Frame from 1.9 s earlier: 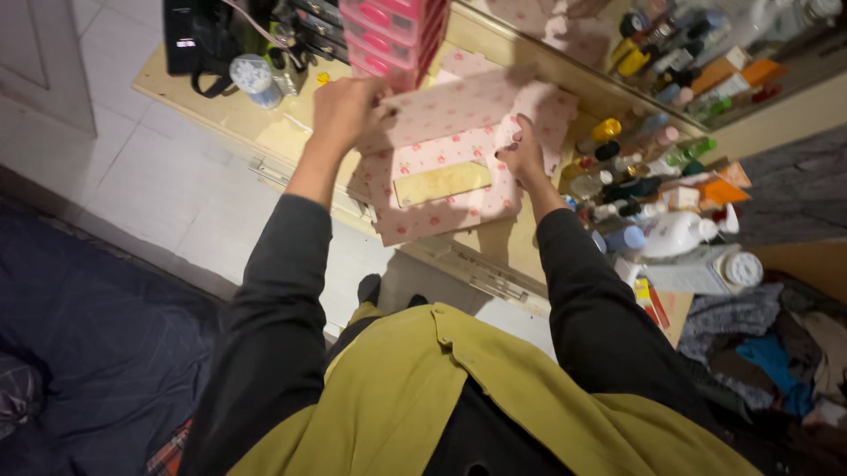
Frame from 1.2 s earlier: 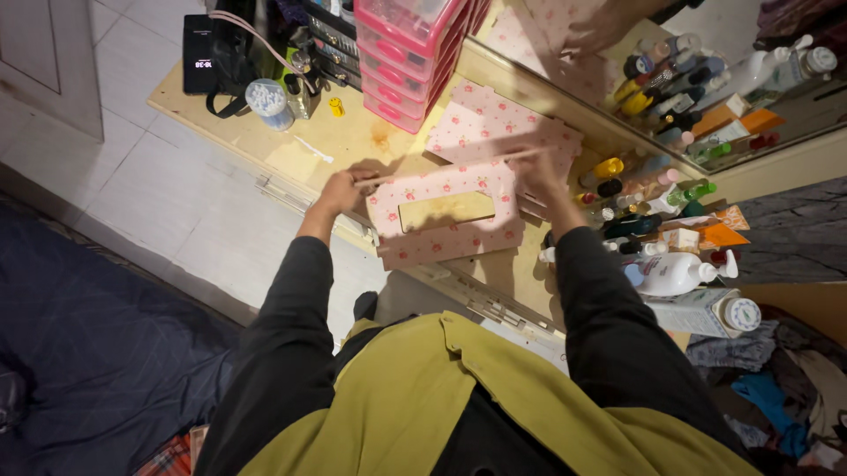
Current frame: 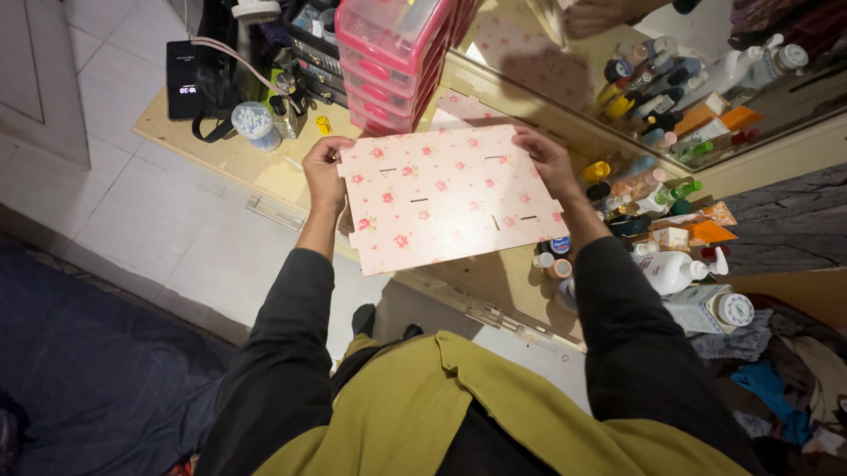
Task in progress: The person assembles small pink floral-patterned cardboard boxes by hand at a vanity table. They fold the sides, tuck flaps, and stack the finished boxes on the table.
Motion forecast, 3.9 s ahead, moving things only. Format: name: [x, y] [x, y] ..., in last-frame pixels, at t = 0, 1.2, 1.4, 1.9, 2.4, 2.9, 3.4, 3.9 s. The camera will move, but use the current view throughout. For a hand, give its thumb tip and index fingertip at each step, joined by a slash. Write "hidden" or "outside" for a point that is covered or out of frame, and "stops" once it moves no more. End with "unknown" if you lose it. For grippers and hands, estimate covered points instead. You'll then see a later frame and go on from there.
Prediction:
large pink floral slotted panel: [453, 197] [454, 206] [453, 206] [454, 227] [443, 243] [445, 249] stops
left hand: [355, 150]/[350, 144] [367, 145]/[370, 138] [365, 148]/[368, 140] [370, 161]/[372, 155] [369, 174]/[368, 163] [371, 170]/[373, 175] [374, 176]/[373, 178] [373, 177]/[372, 178]
right hand: [517, 159]/[515, 142] [411, 12]/[407, 13] [401, 9]/[398, 10] [421, 83]/[413, 85] [431, 153]/[429, 147] [434, 159]/[430, 152] [401, 176]/[396, 176] [398, 177]/[395, 179]

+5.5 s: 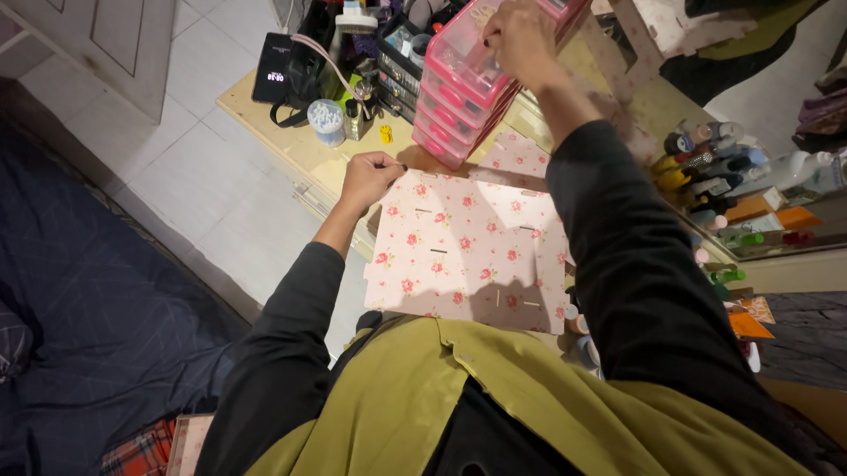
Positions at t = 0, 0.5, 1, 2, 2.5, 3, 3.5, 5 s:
large pink floral slotted panel: [468, 250] [472, 247] [480, 249] [475, 249] [478, 246] [482, 241] [489, 191] [455, 166]
pink floral panel with window cutout: hidden hidden hidden hidden hidden hidden [468, 231] [448, 232]
left hand: [404, 167]/[400, 172] [406, 165]/[403, 169] [414, 164]/[411, 168] [411, 165]/[408, 170] [410, 165]/[408, 169] [391, 185]/[410, 167] [397, 189]/[402, 179] [377, 178]/[372, 179]
right hand: [491, 36]/[487, 35] [544, 94]/[545, 99] [546, 193]/[541, 191] [546, 202]/[547, 201] [559, 197]/[551, 196] [559, 223]/[564, 189] [538, 193]/[533, 176] [523, 181]/[524, 180]

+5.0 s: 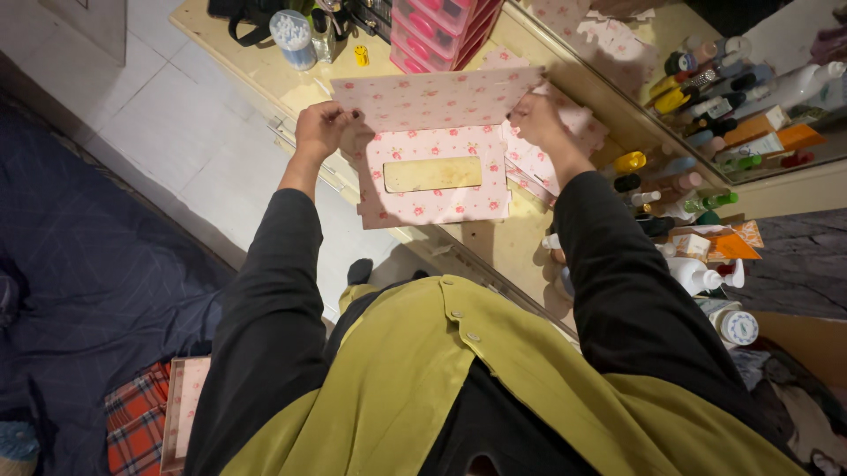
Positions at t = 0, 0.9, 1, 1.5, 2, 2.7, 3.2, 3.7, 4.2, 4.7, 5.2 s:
large pink floral slotted panel: [437, 100] [404, 87] [403, 86] [402, 87] [426, 84] [445, 96] [448, 87] [360, 90] [360, 90] [395, 88] [401, 87]
pink floral panel with window cutout: [433, 176] [416, 169] [415, 169] [413, 171] [434, 172] [448, 174] [436, 171] [424, 166] [424, 166] [435, 173] [439, 173]
pink floral divider panel with rounded corner: [543, 143] [543, 143] [543, 143] [557, 100] [627, 101] [672, 134] [604, 144] [527, 116] [534, 116] [623, 133] [660, 154]
left hand: [350, 119]/[345, 120] [321, 118]/[315, 123] [321, 118]/[316, 123] [316, 119]/[315, 123] [345, 112]/[340, 115] [380, 109]/[359, 84] [395, 77]/[405, 32] [486, 36]/outside [478, 26]/[483, 20] [472, 46]/[489, 28] [470, 51]/[485, 41]
right hand: [512, 114]/[514, 112] [571, 130]/[590, 124] [569, 131]/[587, 126] [586, 115]/[595, 117] [672, 111]/[691, 103] [727, 93]/[741, 87] [595, 46]/[596, 28] [515, 27]/outside [589, 86]/[612, 51] [605, 138]/[611, 140] [617, 129]/[620, 129]

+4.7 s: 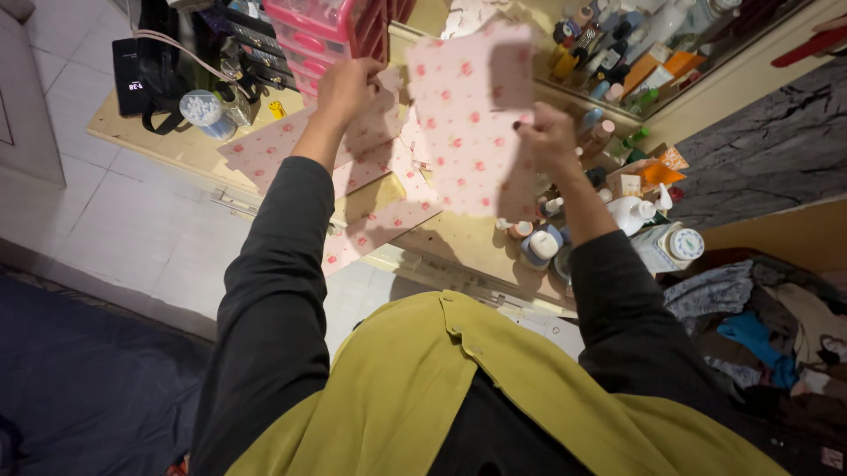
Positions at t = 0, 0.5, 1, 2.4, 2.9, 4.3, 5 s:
large pink floral slotted panel: [311, 139] [317, 136] [317, 136] [318, 132] [317, 137] [364, 118] [365, 117]
pink floral panel with window cutout: [372, 202] [377, 202] [377, 201] [373, 198] [371, 203] [337, 234] [339, 233]
pink floral divider panel with rounded corner: [474, 122] [490, 130] [490, 124] [465, 149] [462, 143] [399, 191] [396, 185]
left hand: [371, 81]/[380, 61] [372, 85]/[382, 73] [372, 84]/[382, 74] [371, 81]/[382, 69] [360, 96]/[367, 70] [327, 114]/[316, 116] [329, 114]/[321, 113]
right hand: [517, 124]/[522, 124] [523, 113]/[526, 113] [521, 105]/[519, 103] [477, 137]/[483, 130] [482, 124]/[480, 117] [423, 214]/[425, 201] [422, 205]/[424, 195]

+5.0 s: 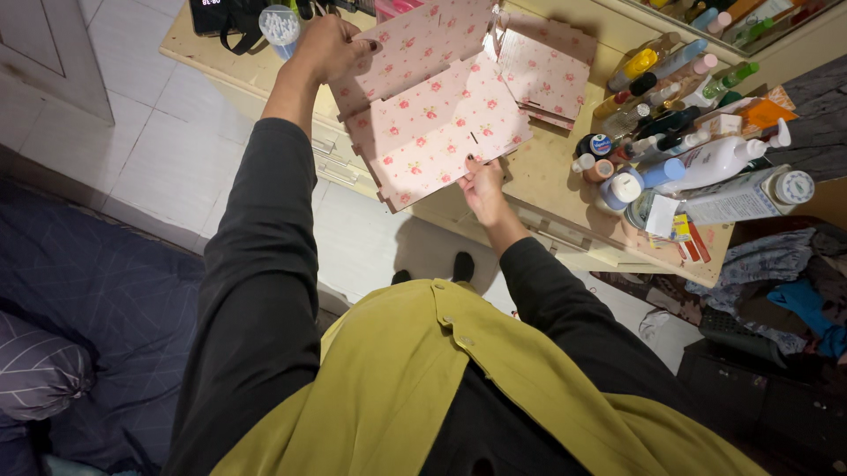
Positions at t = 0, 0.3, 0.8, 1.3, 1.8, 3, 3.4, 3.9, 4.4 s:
large pink floral slotted panel: [413, 53] [414, 50] [416, 48] [415, 50] [412, 48] [408, 67] [416, 78] [420, 81] [419, 88]
pink floral panel with window cutout: [380, 188] [381, 190] [385, 196] hidden hidden [391, 161] [328, 159] [340, 150] [341, 156]
pink floral divider panel with rounded corner: [443, 132] [444, 129] [446, 128] [443, 128] [433, 131] [420, 131] hidden hidden hidden
left hand: [373, 48]/[364, 47] [374, 49]/[364, 51] [376, 51]/[366, 54] [372, 56]/[366, 47] [358, 135]/[336, 111] [312, 94]/[312, 76] [313, 89]/[320, 76] [324, 76]/[329, 64] [324, 79]/[332, 64]
right hand: [470, 157]/[473, 145] [467, 156]/[473, 144] [471, 156]/[477, 143] [468, 156]/[472, 144] [470, 157]/[459, 152] outside outside [351, 17]/[349, 14] [366, 58]/[353, 54]

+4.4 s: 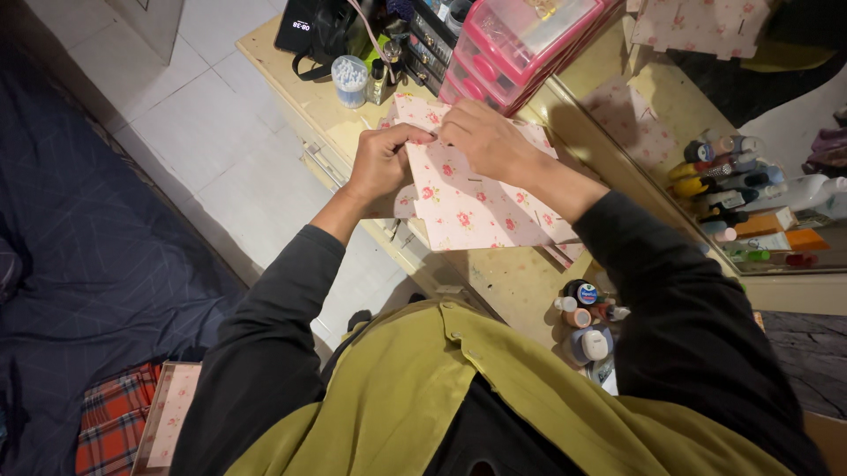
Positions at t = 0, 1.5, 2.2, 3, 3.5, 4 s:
large pink floral slotted panel: [483, 185] [485, 173] [484, 178] [452, 149] [463, 139] [470, 133]
left hand: [414, 143]/[427, 137] [415, 139]/[420, 132] [415, 137]/[423, 131] [384, 154]/[386, 147] [396, 161]/[398, 157] [397, 178]/[388, 154]
right hand: [455, 146]/[449, 140] [548, 136]/[544, 133] [552, 156]/[547, 154] [557, 185]/[545, 177] [523, 221]/[517, 200] [545, 207]/[541, 196]

